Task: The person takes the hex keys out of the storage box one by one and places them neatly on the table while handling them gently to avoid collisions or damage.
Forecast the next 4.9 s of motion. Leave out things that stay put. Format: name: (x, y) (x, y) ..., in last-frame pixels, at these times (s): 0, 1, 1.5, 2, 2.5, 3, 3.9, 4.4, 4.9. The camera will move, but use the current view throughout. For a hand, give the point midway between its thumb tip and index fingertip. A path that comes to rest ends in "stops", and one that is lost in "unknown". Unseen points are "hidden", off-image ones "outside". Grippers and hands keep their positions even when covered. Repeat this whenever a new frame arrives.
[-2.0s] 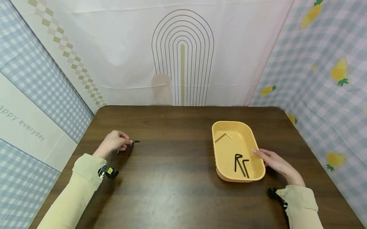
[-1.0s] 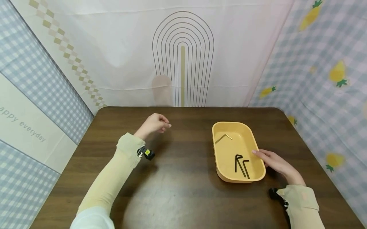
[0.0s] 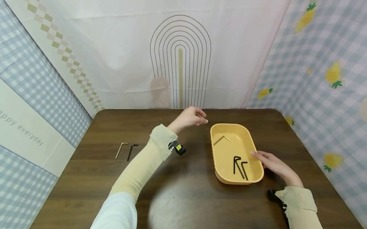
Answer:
gold hex key: (221, 138) (221, 138) (221, 138) (222, 139) (222, 140) (225, 144) (229, 152) stops
left hand: (208, 119) (226, 129) (228, 136) (229, 136) (230, 139) (230, 142) (230, 149) (229, 150) (227, 151)

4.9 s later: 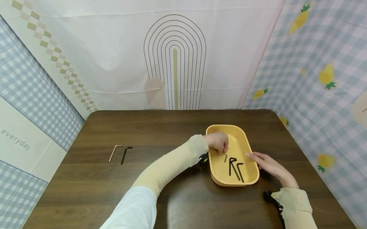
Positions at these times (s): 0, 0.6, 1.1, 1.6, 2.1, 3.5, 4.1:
gold hex key: (224, 154) (224, 154) (226, 153) (231, 151) (232, 143) (202, 112) (182, 101)
left hand: (223, 153) (223, 153) (225, 153) (230, 151) (234, 145) (207, 110) (185, 100)

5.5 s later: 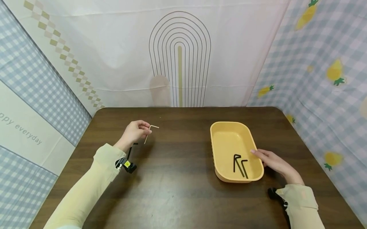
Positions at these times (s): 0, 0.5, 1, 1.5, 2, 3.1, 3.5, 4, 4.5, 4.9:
gold hex key: (149, 132) (146, 141) (146, 144) (145, 144) stops
left hand: (152, 129) (149, 138) (150, 141) (149, 142) (149, 142) (149, 142) (148, 143) stops

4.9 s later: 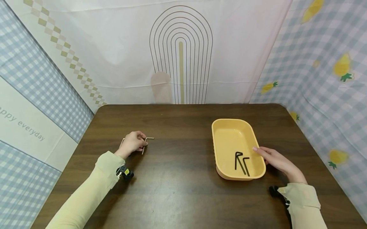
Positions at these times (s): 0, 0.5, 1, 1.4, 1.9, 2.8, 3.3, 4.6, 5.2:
black hex key: (236, 159) (236, 159) (236, 159) (236, 159) (236, 159) (236, 159) (236, 159) (240, 165) (242, 167)
left hand: (148, 141) (146, 133) (166, 127) (190, 124) (207, 124) (228, 136) (236, 141) (244, 156) (246, 161)

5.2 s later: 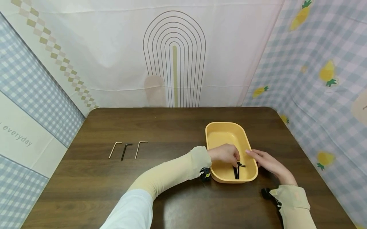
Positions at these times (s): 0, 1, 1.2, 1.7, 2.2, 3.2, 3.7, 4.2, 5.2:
black hex key: (235, 170) (229, 172) (229, 173) (229, 173) (230, 165) (212, 131) (195, 124) (184, 124) (155, 132)
black hex key: (239, 170) (235, 176) stops
left hand: (239, 163) (236, 171) (236, 173) (236, 173) (238, 161) (217, 126) (199, 118) (188, 118) (159, 126)

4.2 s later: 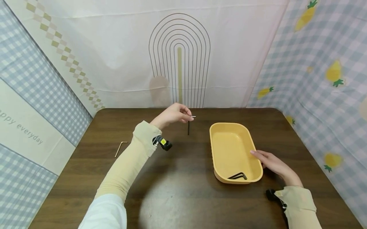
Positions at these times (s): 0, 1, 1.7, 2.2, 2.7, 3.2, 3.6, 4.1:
black hex key: (189, 124) (159, 132) (160, 143) (159, 146) stops
left hand: (193, 118) (163, 126) (164, 137) (163, 140) (162, 140) stops

